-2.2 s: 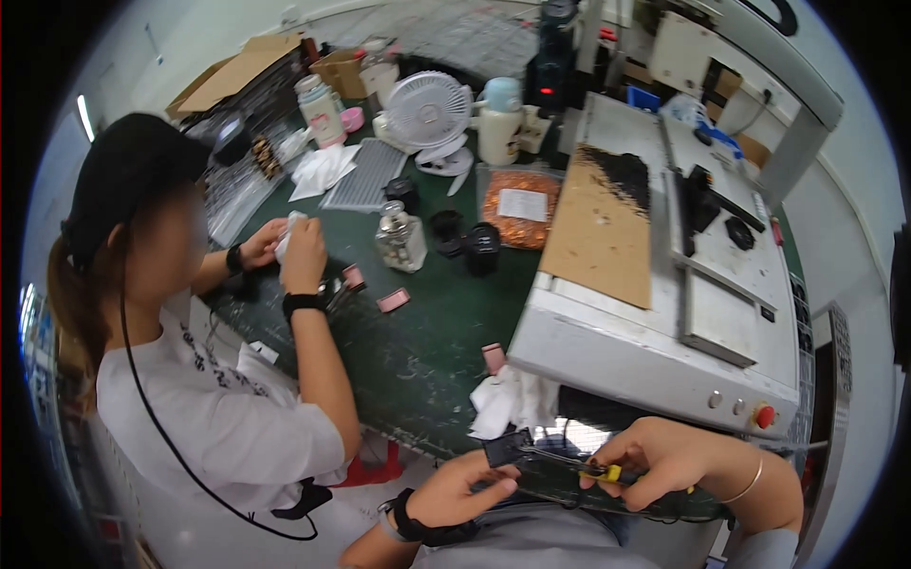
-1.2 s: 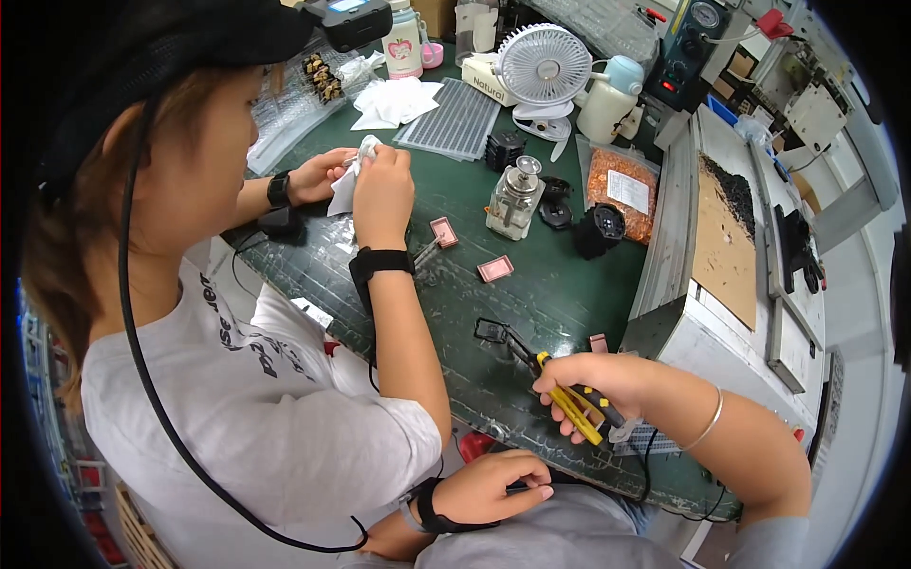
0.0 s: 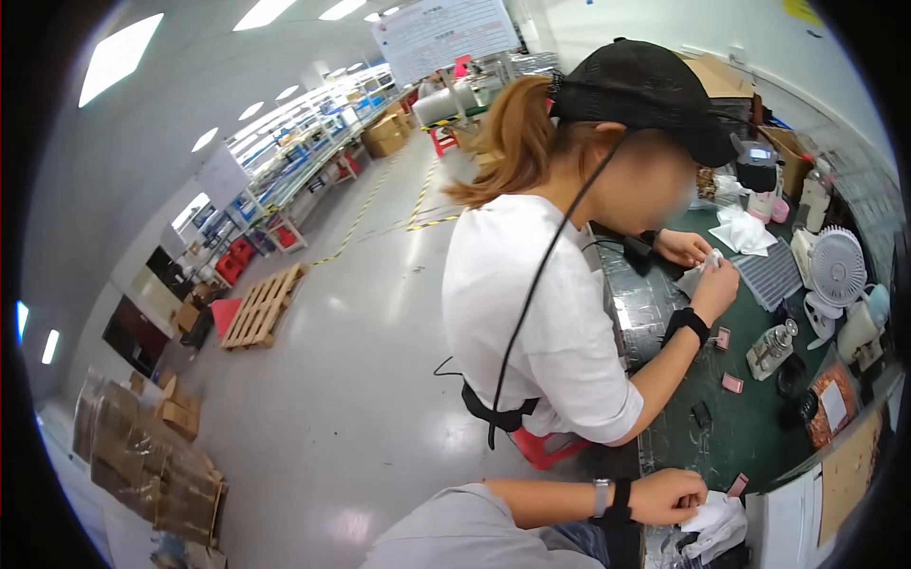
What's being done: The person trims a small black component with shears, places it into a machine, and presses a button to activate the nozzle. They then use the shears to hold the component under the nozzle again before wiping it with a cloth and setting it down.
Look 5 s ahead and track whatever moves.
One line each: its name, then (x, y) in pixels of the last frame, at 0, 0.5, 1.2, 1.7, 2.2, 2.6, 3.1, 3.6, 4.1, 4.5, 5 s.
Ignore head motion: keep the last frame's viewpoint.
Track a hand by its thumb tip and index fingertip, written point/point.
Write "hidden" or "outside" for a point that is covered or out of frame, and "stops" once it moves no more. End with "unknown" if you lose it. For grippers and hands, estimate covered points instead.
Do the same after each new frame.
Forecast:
white cloth: (716, 525) (716, 525) (716, 525) (716, 525) (716, 525) (716, 525) (712, 525) outside outside outside outside
left hand: (691, 513)/(696, 503) (697, 509)/(696, 503) (694, 506)/(694, 501) (693, 506)/(694, 501) (694, 505)/(695, 500) (693, 502)/(697, 495) (688, 514)/(699, 503) (674, 559)/(689, 555) outside outside outside

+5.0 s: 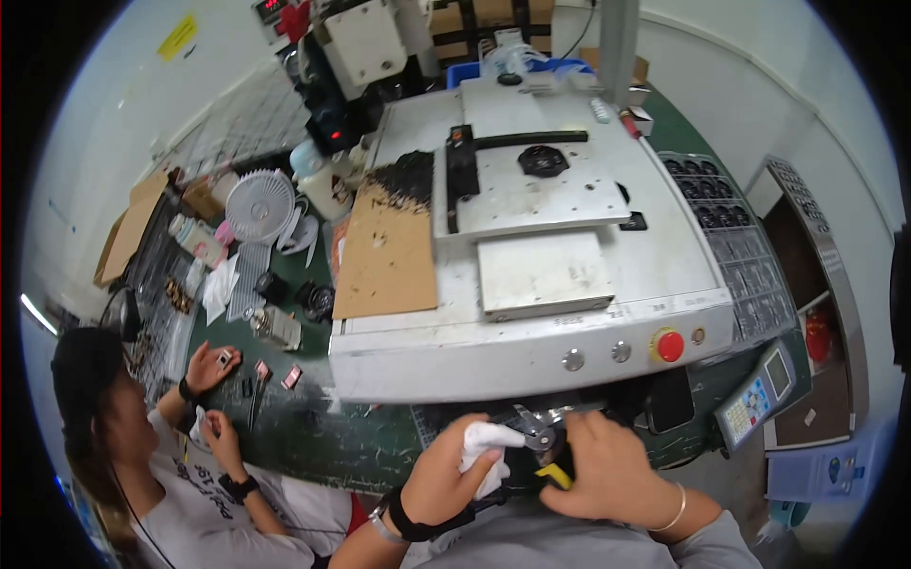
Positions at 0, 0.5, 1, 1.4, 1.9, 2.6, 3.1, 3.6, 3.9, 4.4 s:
yellow-handled shears: (551, 447) (531, 450) (537, 438) stops
small black component: (633, 222) (633, 222) (633, 222) (633, 222) (644, 220) (611, 312) (573, 406) (484, 435) (468, 438) (460, 452)
white cloth: (487, 451) (492, 440) (483, 429) stops
left hand: (494, 462)/(492, 430) (488, 464)/(458, 419) (504, 484)/(500, 448) (488, 495)/(489, 459) (515, 512)/(521, 474) (520, 518)/(529, 486) (517, 529)/(523, 496) (492, 458)/(484, 471) (469, 458)/(459, 479) (448, 469)/(436, 483)
right hand: (554, 485)/(574, 422) (528, 484)/(554, 429) unknown

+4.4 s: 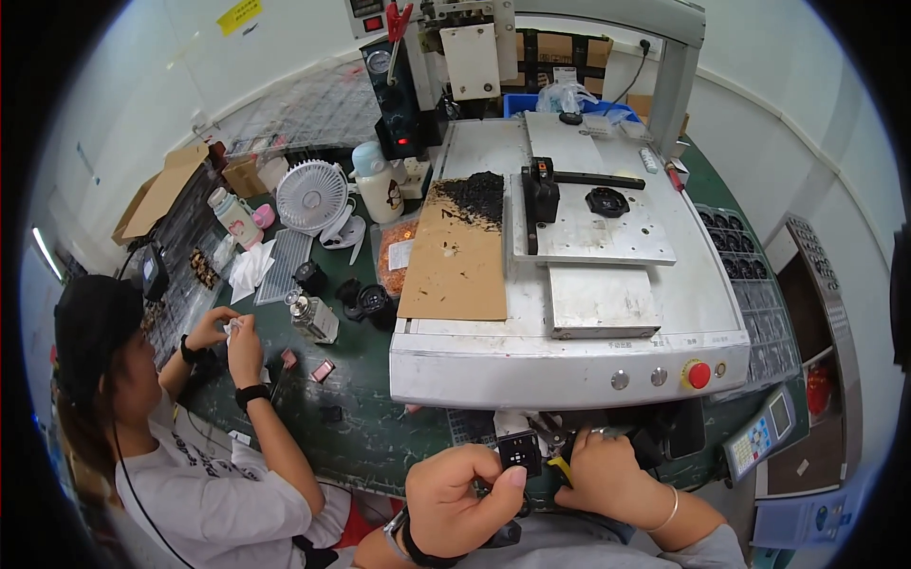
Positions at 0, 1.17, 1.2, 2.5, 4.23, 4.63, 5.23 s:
yellow-handled shears: (561, 454) (567, 468) (570, 468) (566, 140) (562, 151) stops
small black component: (520, 454) (515, 417) (518, 417) hidden (498, 133) stops
left hand: (504, 470)/(491, 483) (514, 435)/(503, 451) (517, 434)/(506, 448) (626, 424)/(643, 385) (610, 445)/(622, 408) stops
right hand: (562, 495)/(590, 436) (568, 509)/(562, 459) (573, 508)/(565, 459) (578, 147)/(565, 153) (583, 170)/(569, 165) stops

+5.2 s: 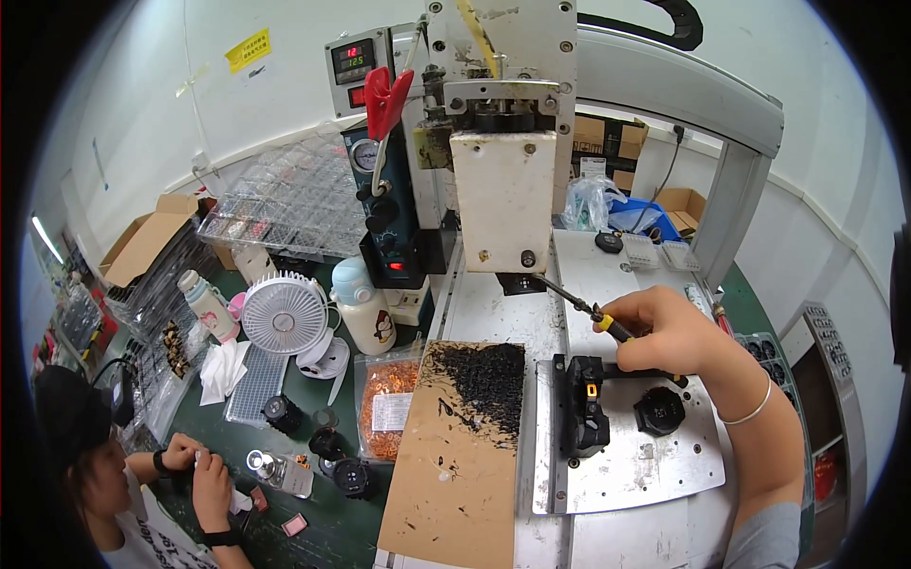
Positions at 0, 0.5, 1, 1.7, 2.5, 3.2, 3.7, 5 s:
small black component: (521, 283) (522, 284) (524, 287) (527, 292) (528, 301) (527, 302) (524, 304) (503, 307)
right hand: (628, 358)/(605, 335) (629, 359)/(607, 335) (631, 359)/(608, 336) (638, 361)/(613, 339) (645, 362)/(617, 342) (646, 366)/(614, 350) (643, 367)/(610, 351) (623, 364)/(594, 352)

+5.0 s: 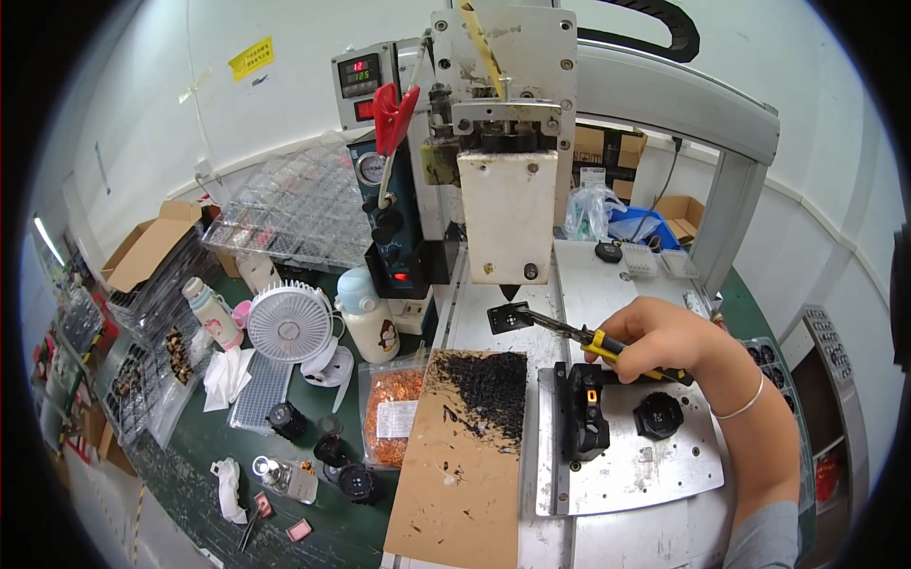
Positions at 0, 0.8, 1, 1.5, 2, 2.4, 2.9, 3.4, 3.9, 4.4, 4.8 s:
yellow-handled shears: (595, 341) (590, 345) (590, 347) (590, 345) (590, 344) (585, 347) (581, 347) (575, 348) (577, 344) (572, 343) (602, 339)
small black component: (508, 317) (502, 322) (500, 324) (505, 323) (504, 320) (499, 321) (493, 318) (486, 317) (491, 311) (487, 309) (526, 313)
right hand: (625, 372)/(596, 361) (619, 378)/(591, 365) (619, 379)/(590, 366) (624, 378)/(596, 366) (622, 377)/(595, 365) (619, 380)/(590, 366) (611, 380)/(585, 366) (606, 382)/(580, 366) (604, 380)/(582, 363) (600, 379)/(579, 363) (632, 372)/(618, 347)

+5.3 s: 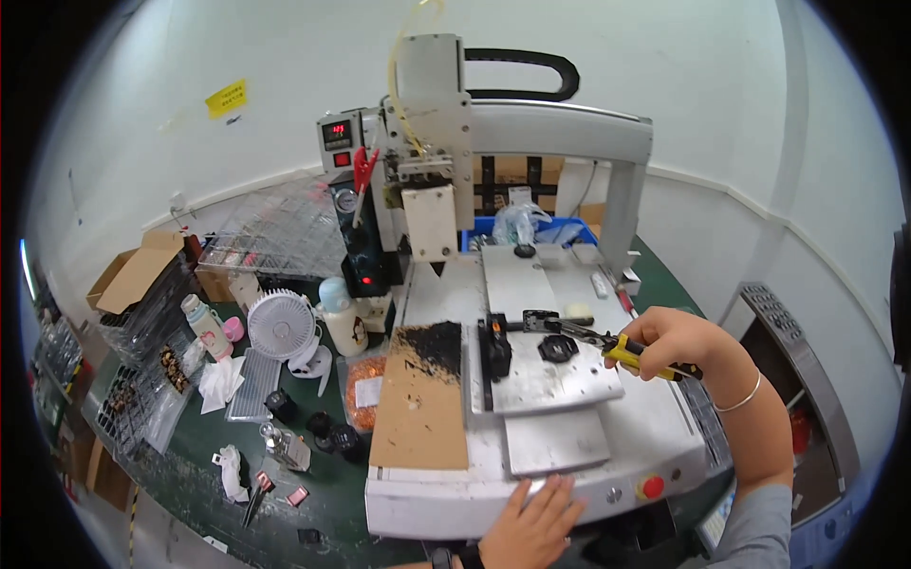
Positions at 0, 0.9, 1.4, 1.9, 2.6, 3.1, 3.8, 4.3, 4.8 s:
yellow-handled shears: (621, 349) (601, 545) (586, 553) (578, 561) (564, 561) (571, 561) (553, 562) outside outside
small black component: (539, 321) (514, 564) (507, 564) (501, 539) (501, 541) (499, 561) (482, 564) (438, 548) (445, 555)
left hand: (572, 547)/(583, 502) outside/(500, 538) outside/(493, 532) (500, 546)/(474, 515) (500, 552)/(470, 518) (465, 560)/(484, 545) (461, 568)/(479, 548) (420, 560)/(435, 520) outside/(432, 531)
right hand: (647, 377)/(614, 368) (641, 566)/(609, 544) outside/(612, 545) outside/(582, 551) outside/(566, 552) outside/(571, 557) outside/(559, 561) outside outside

